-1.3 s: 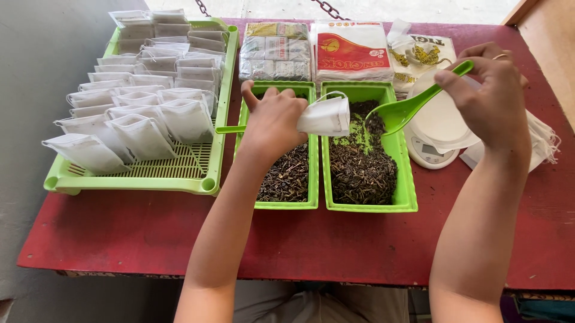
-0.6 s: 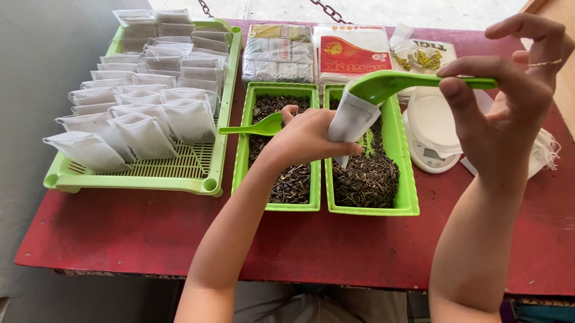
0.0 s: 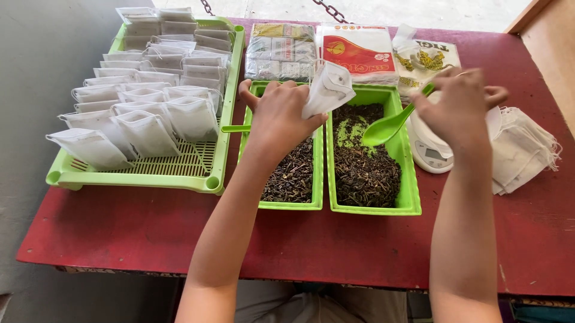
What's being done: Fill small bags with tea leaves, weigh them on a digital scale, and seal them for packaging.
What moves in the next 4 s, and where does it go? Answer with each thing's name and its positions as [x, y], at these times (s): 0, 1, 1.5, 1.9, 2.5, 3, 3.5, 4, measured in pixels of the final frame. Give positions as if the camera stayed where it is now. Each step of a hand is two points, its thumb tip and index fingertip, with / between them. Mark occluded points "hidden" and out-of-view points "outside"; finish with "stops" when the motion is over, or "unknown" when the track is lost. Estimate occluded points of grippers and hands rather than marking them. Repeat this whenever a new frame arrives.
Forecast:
green plastic spoon: [394, 123] [375, 141] [372, 146] stops
white drawstring tea bag: [327, 91] [332, 95] [347, 98] [359, 105] [360, 84] [369, 75] [371, 68] [367, 77]
left hand: [328, 116]/[307, 112] [332, 119]/[310, 117] [352, 121]/[329, 116] [357, 145]/[347, 104] [359, 126]/[349, 120] [355, 116]/[355, 109] [363, 112]/[357, 98] [361, 118]/[351, 115]
right hand: [411, 93]/[431, 84] [390, 118]/[413, 130] [370, 119]/[375, 112] [376, 97]/[374, 87] [371, 116]/[365, 93] [371, 109]/[373, 93] [372, 102]/[373, 87] [371, 111]/[372, 89]

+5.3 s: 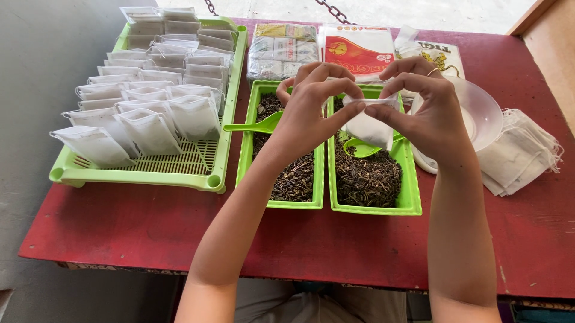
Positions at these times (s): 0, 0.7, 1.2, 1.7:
white drawstring tea bag: [369, 123] [365, 122] [364, 121] [357, 125]
left hand: [368, 108]/[360, 107] [360, 110]/[348, 78] [365, 108]/[357, 107] [357, 102]/[351, 104]

